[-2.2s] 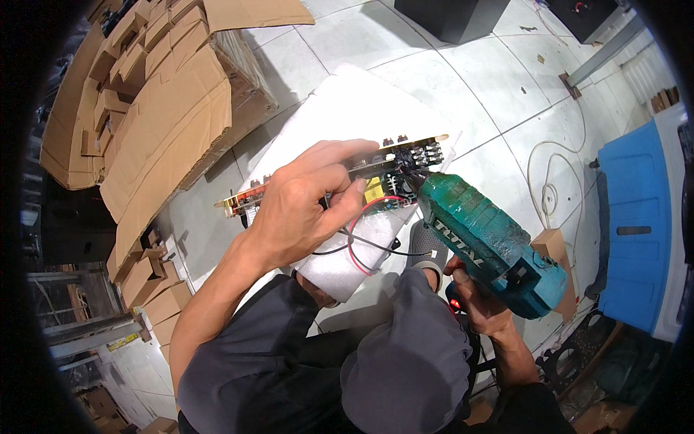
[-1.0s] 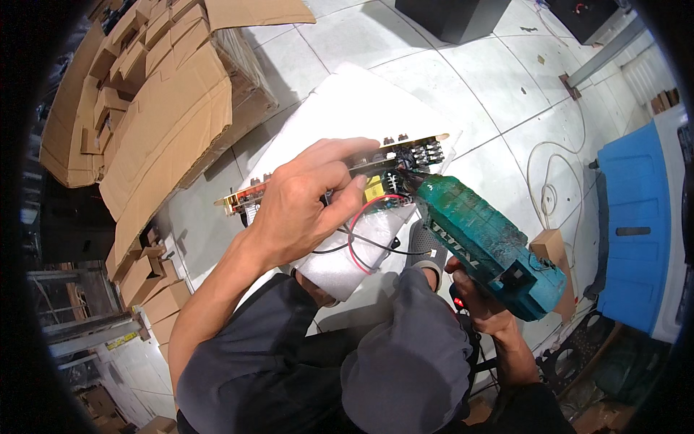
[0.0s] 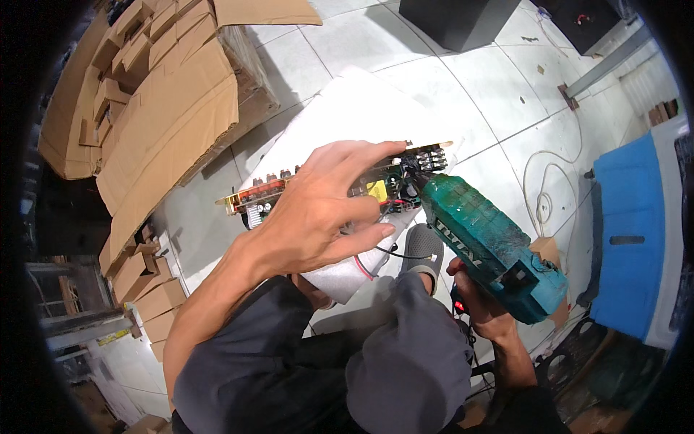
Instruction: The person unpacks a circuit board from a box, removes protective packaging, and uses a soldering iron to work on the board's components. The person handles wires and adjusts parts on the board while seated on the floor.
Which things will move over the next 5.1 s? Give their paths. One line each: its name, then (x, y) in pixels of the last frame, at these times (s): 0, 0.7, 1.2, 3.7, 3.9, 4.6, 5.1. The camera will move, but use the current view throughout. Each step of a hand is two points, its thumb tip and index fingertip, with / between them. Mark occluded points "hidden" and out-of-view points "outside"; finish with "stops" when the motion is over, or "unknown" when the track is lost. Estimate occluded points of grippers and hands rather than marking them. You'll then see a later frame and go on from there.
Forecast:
teal hot glue gun: (491, 247) (505, 240) (506, 240) (524, 241) (522, 234) (518, 245) (506, 251)
amplifier circuit board with wires: (358, 186) (337, 190) (337, 190) (337, 199) (335, 193) (236, 201) (364, 218)
left hand: (378, 232)/(355, 223) (397, 250)/(371, 230) (396, 245)/(376, 226) (401, 252)/(387, 229) (402, 244)/(390, 222) (415, 163)/(408, 161) (420, 156)/(418, 147)
right hand: (455, 280)/(451, 270) (473, 279)/(472, 265) (474, 279)/(471, 266) (496, 284)/(496, 267) (495, 276)/(494, 261) (482, 282)/(480, 261) (482, 277)/(501, 259)

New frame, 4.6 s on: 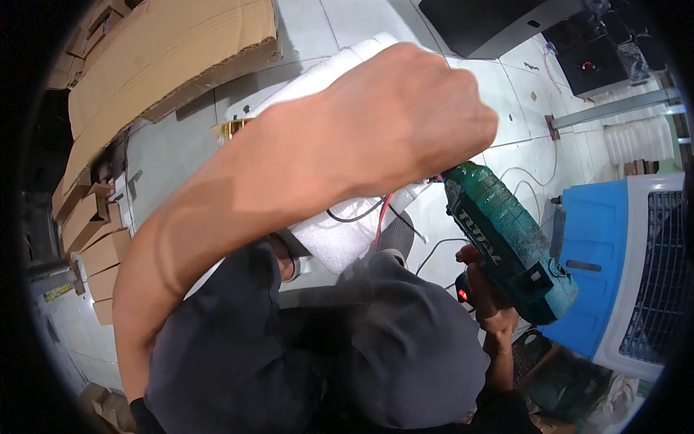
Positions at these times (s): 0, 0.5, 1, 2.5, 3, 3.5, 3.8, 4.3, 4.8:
teal hot glue gun: (506, 241) (483, 248) (497, 254) (490, 255) (493, 257) (486, 253) (486, 255) (483, 253) (491, 261)
amplifier circuit board with wires: (239, 131) (373, 183) (376, 184) (373, 184) (377, 184) (374, 185) stops
left hand: (454, 137)/(448, 133) (450, 133)/(448, 125) (451, 134)/(450, 129) (470, 138)/(440, 127) (448, 132)/(441, 130) (455, 133)/(449, 125) (461, 134)/(447, 127) stops
right hand: (468, 271)/(467, 251) (457, 269)/(476, 255) (460, 278)/(474, 265) (461, 271)/(476, 257) (460, 273)/(476, 259) (459, 270)/(476, 253) (457, 271)/(473, 255) (456, 269)/(471, 256) (458, 276)/(477, 261)

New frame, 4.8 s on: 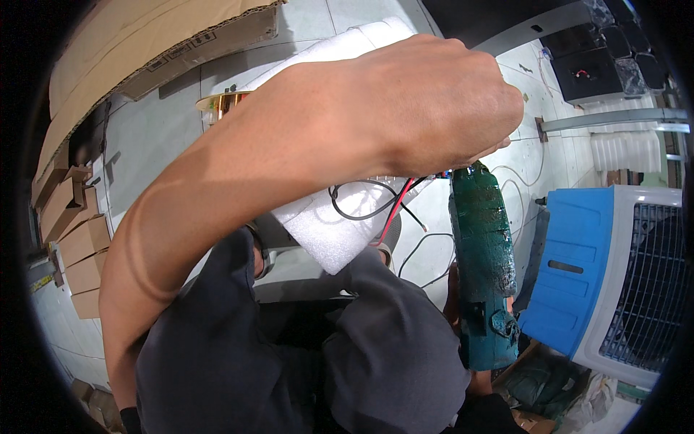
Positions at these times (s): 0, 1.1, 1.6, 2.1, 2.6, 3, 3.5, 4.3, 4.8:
teal hot glue gun: (484, 258) (481, 255) (478, 253) (483, 253) (483, 252) (488, 255) (465, 248) (555, 249) (495, 291)
amplifier circuit board with wires: (377, 179) (375, 175) (373, 174) (372, 173) (373, 173) (378, 172) (386, 158) (391, 143) (393, 145)
left hand: (483, 131)/(463, 124) (493, 132)/(461, 115) (491, 128)/(454, 114) (490, 125)/(449, 109) (474, 126)/(437, 113) (470, 127)/(444, 112) (449, 123)/(436, 106) (392, 92)/(379, 97) (394, 98)/(381, 103)
right hand: (451, 272)/(470, 258) (454, 312)/(472, 294) (456, 308)/(472, 289) (457, 298)/(471, 278) (458, 295)/(471, 273) (458, 287)/(468, 265) (439, 277)/(442, 257) (545, 267)/(527, 245) (503, 293)/(495, 292)

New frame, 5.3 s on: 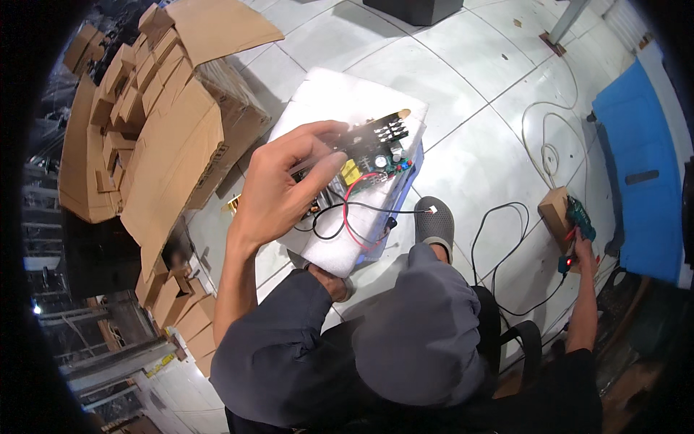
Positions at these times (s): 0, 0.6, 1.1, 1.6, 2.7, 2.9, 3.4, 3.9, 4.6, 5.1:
teal hot glue gun: (577, 222) (529, 222) stops
amplifier circuit board with wires: (345, 169) (327, 174) (319, 176) (320, 175) (318, 176) (322, 174) stops
left hand: (334, 161)/(326, 171) (349, 171)/(343, 167) (359, 167)/(346, 166) (359, 168)/(345, 166) (359, 167)/(344, 166) (354, 168)/(345, 166) (351, 173)/(344, 171) stops
right hand: (578, 226)/(575, 239) (432, 157)/(421, 143) (408, 152)/(393, 137) (399, 150)/(397, 137) (399, 134)/(405, 128) (406, 136)/(411, 131) (401, 147)/(393, 136) (404, 151)/(387, 141) (413, 151)/(414, 144) (397, 155)/(392, 143)

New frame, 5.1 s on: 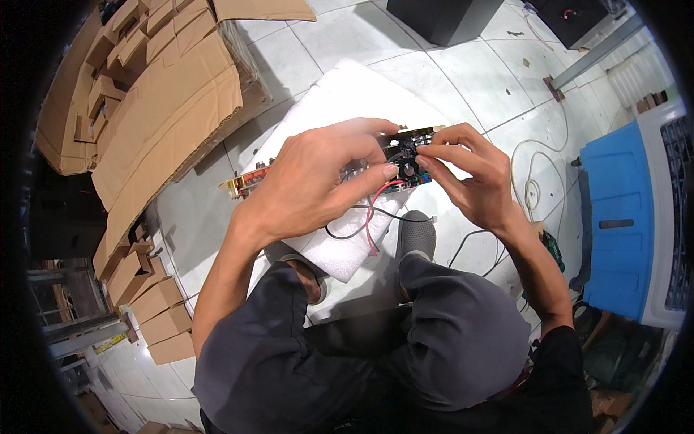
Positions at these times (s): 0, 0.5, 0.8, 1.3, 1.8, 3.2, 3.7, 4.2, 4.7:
right hand: (422, 166)/(422, 153) (417, 161)/(414, 149) (425, 155)/(427, 152) (427, 149)/(429, 152) (424, 156)/(427, 153) (418, 151)/(429, 152) (419, 158)/(426, 149) (418, 163)/(429, 165) (409, 175)/(412, 166)

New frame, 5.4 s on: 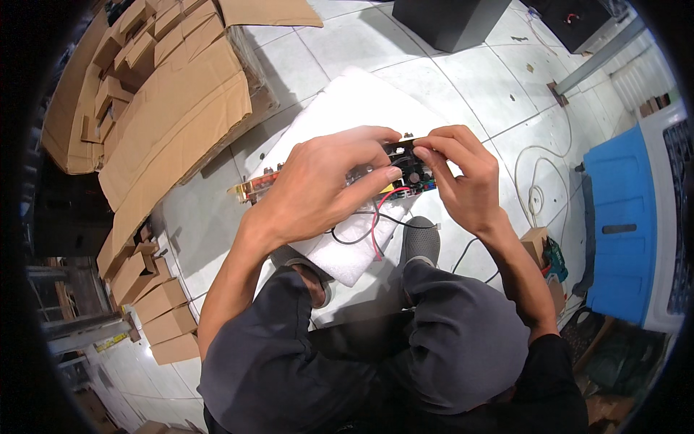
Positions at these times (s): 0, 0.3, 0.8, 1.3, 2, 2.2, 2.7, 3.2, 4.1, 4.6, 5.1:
amplifier circuit board with wires: (356, 174) (354, 168) (354, 168) (353, 168) (385, 174) (383, 174) (377, 171) (358, 170) (380, 174) (378, 174) (409, 174)
left hand: (393, 178)/(377, 173) (392, 173)/(375, 169) (391, 172)/(375, 166) (390, 172)/(375, 167) (362, 163)/(360, 162) (360, 161)/(357, 162) (375, 165)/(367, 164) (390, 174)/(378, 154) (379, 195)/(365, 180) (373, 201)/(363, 185) (435, 188)/(438, 176)
right hand: (419, 154)/(421, 145) (424, 162)/(419, 146) (420, 159)/(419, 149) (444, 147)/(445, 142) (496, 222)/(499, 215) (512, 227)/(525, 209) (436, 255)/(429, 246) (417, 242)/(413, 235) (436, 227)/(428, 226) (453, 230)/(446, 229) (480, 210)/(458, 213)

